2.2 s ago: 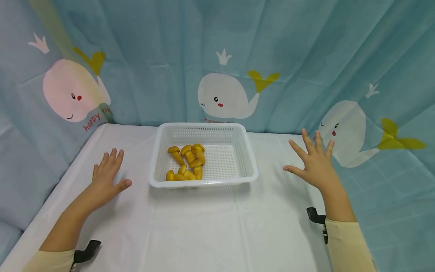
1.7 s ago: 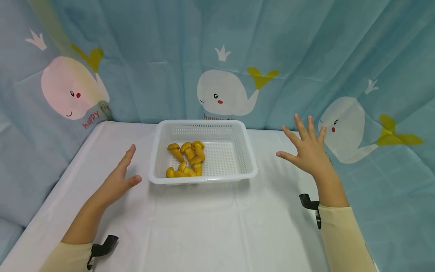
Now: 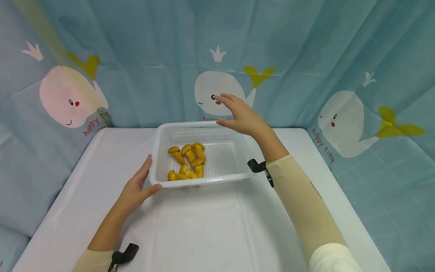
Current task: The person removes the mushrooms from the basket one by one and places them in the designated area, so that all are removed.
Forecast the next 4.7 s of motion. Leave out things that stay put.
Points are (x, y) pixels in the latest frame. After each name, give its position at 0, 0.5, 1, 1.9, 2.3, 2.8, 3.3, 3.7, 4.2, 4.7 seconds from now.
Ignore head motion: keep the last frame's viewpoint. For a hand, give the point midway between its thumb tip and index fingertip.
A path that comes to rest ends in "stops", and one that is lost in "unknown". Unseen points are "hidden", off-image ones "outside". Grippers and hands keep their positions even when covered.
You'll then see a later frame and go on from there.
yellow mushroom: (199, 150) (199, 150) (199, 150) (199, 150) (199, 151) (199, 153) (197, 146) (198, 141) (209, 141) (225, 149)
right hand: (211, 109) (196, 121) (190, 133) (191, 143) (191, 147) (191, 148) (189, 139) (190, 133) (203, 131) (220, 142)

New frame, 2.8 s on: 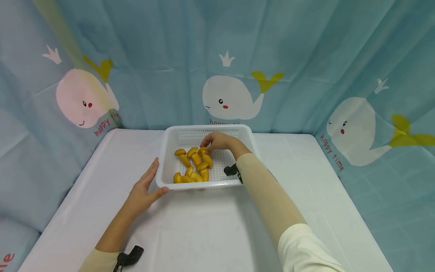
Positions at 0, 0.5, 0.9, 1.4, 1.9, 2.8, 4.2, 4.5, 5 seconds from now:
yellow mushroom: (205, 156) (204, 149) (205, 144) (216, 144) (232, 153) (257, 157) (269, 157) (267, 159) (267, 161)
right hand: (198, 151) (196, 142) (197, 136) (210, 134) (227, 145) (253, 149) (265, 149) (264, 150) (264, 153)

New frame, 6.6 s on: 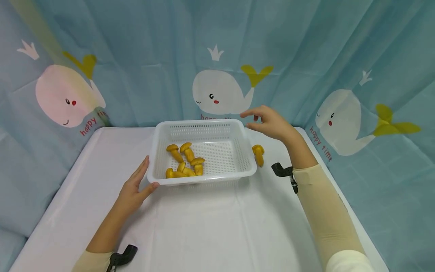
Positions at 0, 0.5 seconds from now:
right hand: (239, 122) (206, 118)

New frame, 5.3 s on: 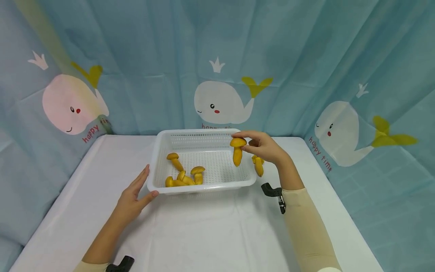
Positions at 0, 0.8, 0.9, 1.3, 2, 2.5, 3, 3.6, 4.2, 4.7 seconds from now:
yellow mushroom: (238, 150) (255, 161) (259, 160) (271, 155) (277, 159) (276, 164) stops
right hand: (234, 142) (253, 154) (256, 153) (269, 147) (274, 152) (273, 157) (272, 158) (271, 158) (273, 156) (275, 143)

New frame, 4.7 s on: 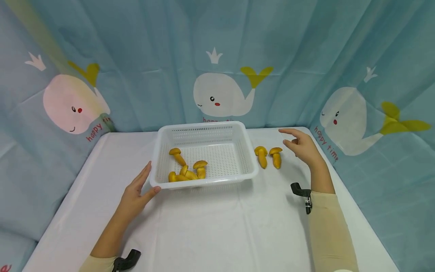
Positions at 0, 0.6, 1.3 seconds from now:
right hand: (278, 136) (258, 117) (218, 108)

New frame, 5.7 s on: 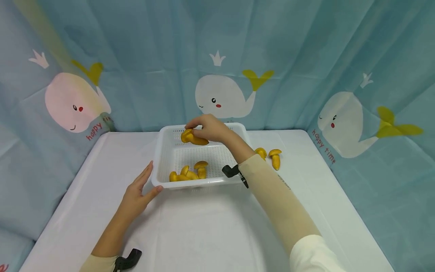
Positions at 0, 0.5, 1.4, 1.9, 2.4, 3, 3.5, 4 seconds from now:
yellow mushroom: (194, 138) (212, 135) (258, 142) (274, 141) (286, 141) (293, 147) (293, 154) (292, 156)
right hand: (183, 131) (203, 127) (255, 132) (274, 132) (286, 132) (293, 139) (294, 147) (293, 149)

